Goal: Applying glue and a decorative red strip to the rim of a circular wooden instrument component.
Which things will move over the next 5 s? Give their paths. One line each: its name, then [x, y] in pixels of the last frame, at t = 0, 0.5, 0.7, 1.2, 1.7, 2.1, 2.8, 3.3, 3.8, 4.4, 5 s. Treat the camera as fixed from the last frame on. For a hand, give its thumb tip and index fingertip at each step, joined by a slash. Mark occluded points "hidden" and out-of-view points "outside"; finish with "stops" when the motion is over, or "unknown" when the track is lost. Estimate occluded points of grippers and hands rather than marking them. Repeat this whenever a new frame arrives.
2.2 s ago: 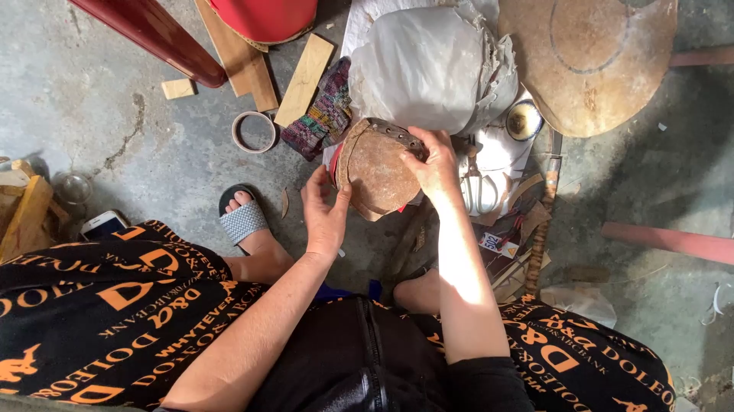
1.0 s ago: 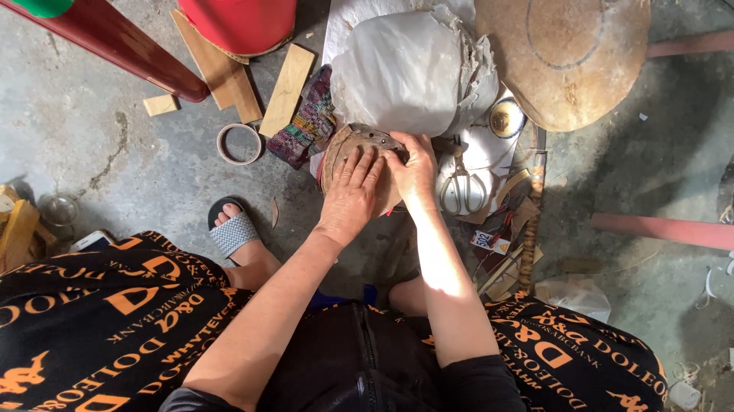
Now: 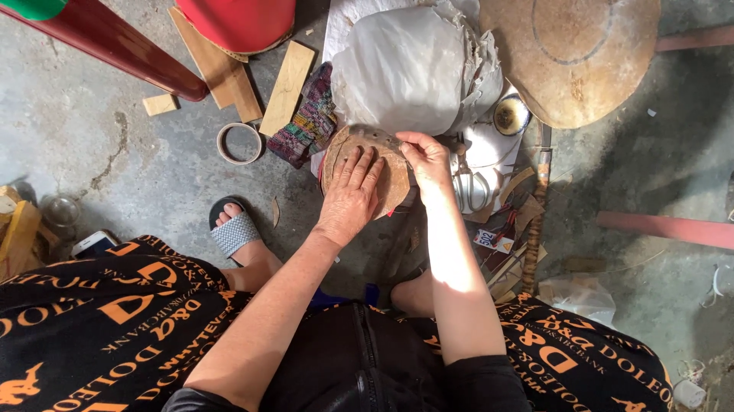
hammer with a long dark handle: [404, 238] [404, 238] [404, 238] [404, 238] [404, 238] [414, 218] [443, 214] [406, 213] [421, 206] stops
left hand: [376, 190]/[384, 157] [376, 192]/[384, 162] [377, 191]/[392, 151] [376, 189]/[387, 147] [375, 188]/[388, 146] [380, 188]/[390, 148] [380, 189]/[392, 148] [387, 189]/[392, 151] [387, 189]/[398, 153] [387, 190]/[393, 162] [389, 188]/[393, 160]
right hand: [400, 146]/[396, 133] [400, 142]/[393, 133] [396, 145]/[392, 134] [393, 153]/[392, 140] [465, 153]/[465, 141] [414, 184]/[437, 175] [456, 170]/[456, 176] [405, 188]/[423, 167] [409, 192]/[422, 172] [412, 190]/[421, 170] [404, 195]/[418, 174]

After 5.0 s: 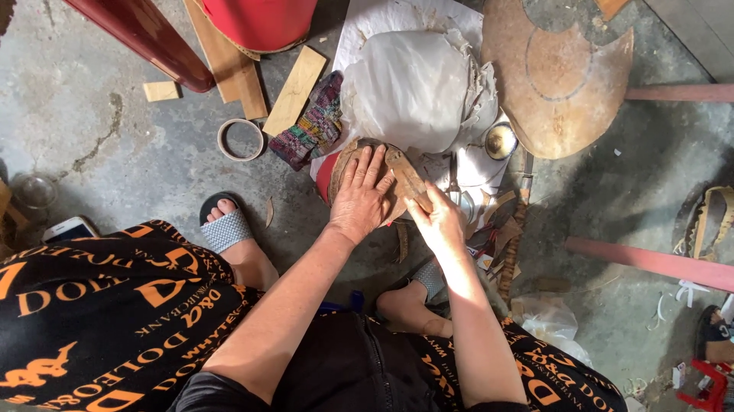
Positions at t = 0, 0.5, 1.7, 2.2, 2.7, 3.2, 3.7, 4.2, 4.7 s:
curved grey perforated strip: [382, 145] [401, 155] [385, 143] [398, 146] [389, 155] [394, 184] stops
hammer with a long dark handle: [428, 212] [430, 226] [394, 241] stops
left hand: [390, 196]/[396, 170] [388, 196]/[402, 173] [334, 150]/[338, 136] [351, 154]/[359, 139] [389, 166]/[390, 161] [390, 175]/[372, 133] [397, 173]/[407, 166] [396, 174]/[407, 171] [395, 176]/[405, 175]
right hand: [406, 204]/[421, 185] [442, 182]/[440, 186] [386, 155]/[389, 151] [411, 146]/[410, 138] [411, 163]/[407, 158] [418, 163]/[418, 155] [417, 163]/[421, 156] [412, 164]/[417, 154] [411, 163]/[416, 151]

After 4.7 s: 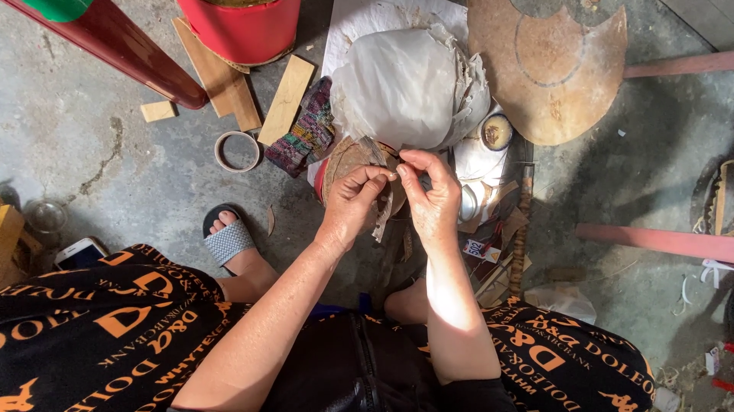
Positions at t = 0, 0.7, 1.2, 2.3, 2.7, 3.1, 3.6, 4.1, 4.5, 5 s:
curved grey perforated strip: [384, 189] [383, 190] [336, 182] [421, 160] [404, 151] [395, 139] [393, 131] [385, 149] [383, 150] [432, 154]
left hand: [384, 178]/[394, 176] [389, 178]/[390, 174] [323, 179]/[335, 159] [362, 175]/[354, 135] [357, 182]/[333, 149] [327, 179]/[307, 160] [339, 190]/[321, 168] [351, 172]/[337, 139] [351, 174]/[330, 136] [324, 172]/[326, 160]
right hand: [399, 164]/[403, 151] [403, 165]/[404, 152] [468, 163]/[469, 160] [427, 166]/[430, 154] [408, 164]/[414, 151] [401, 152]/[405, 136] [400, 148]/[404, 131] [391, 165]/[393, 152] [387, 163]/[392, 151] [439, 160]/[442, 154]

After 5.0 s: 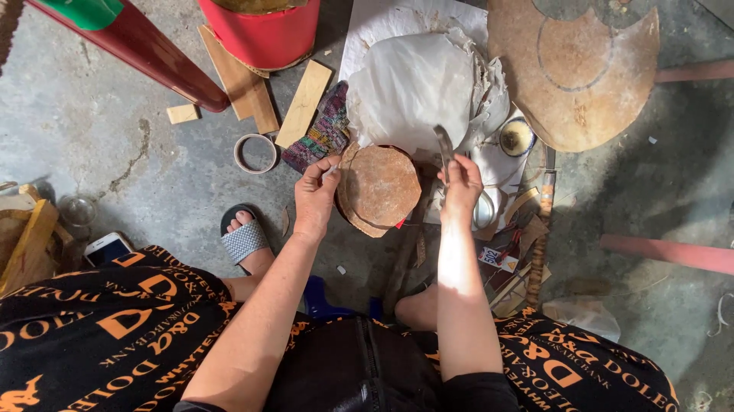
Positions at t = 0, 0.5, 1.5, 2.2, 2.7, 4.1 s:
round brown hide drumhead: [378, 190] [382, 191] [451, 167] [379, 184] stops
left hand: [336, 171]/[338, 158] [348, 181]/[343, 159] [302, 155]/[307, 140] [349, 167]/[343, 152] [346, 166]/[345, 148] [326, 163]/[324, 140]
right hand: [452, 161]/[455, 155] [435, 169]/[436, 160] [467, 200]/[469, 203] [388, 220]/[394, 217] [409, 186]/[429, 158] [412, 178]/[428, 153]

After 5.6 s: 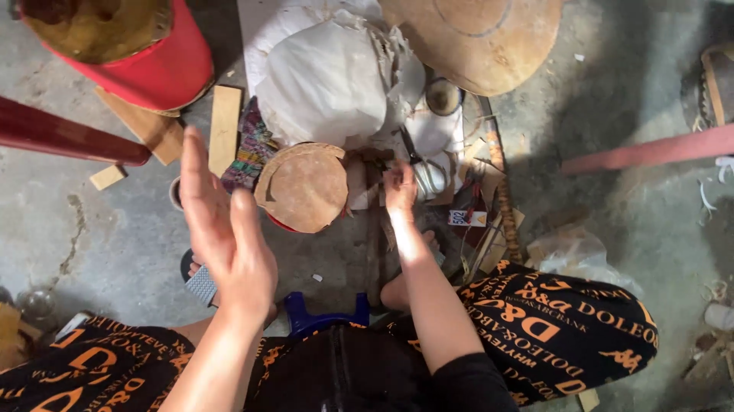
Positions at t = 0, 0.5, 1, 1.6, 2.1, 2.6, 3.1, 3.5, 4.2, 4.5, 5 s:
right hand: [387, 173]/[396, 162] [374, 178]/[380, 171] unknown

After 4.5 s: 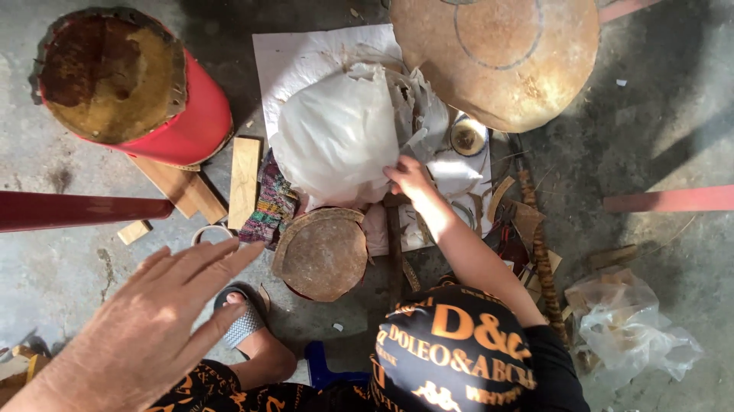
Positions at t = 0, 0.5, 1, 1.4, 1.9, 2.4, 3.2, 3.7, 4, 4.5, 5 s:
curved grey perforated strip: hidden hidden [426, 208] [421, 206] [419, 209] [406, 220] [371, 248] [359, 248] [360, 248] [354, 254] [365, 250]
left hand: [241, 308]/[260, 244] [228, 325]/[250, 261] [196, 343]/[214, 269] [147, 345]/[157, 266] [147, 345]/[161, 268] [187, 357]/[201, 289] [300, 220]/[303, 185] [328, 245]/[333, 216] [334, 249]/[343, 223] [347, 268]/[361, 245] [355, 272]/[359, 235]
right hand: [382, 166]/[396, 158] [363, 155]/[363, 122] [422, 242]/[425, 234] [421, 241]/[423, 233] [418, 237]/[427, 230] [503, 221]/[495, 216] [387, 262]/[387, 253] [370, 265]/[370, 256] [370, 264]/[374, 247] [367, 264]/[375, 244] [379, 263]/[384, 238]

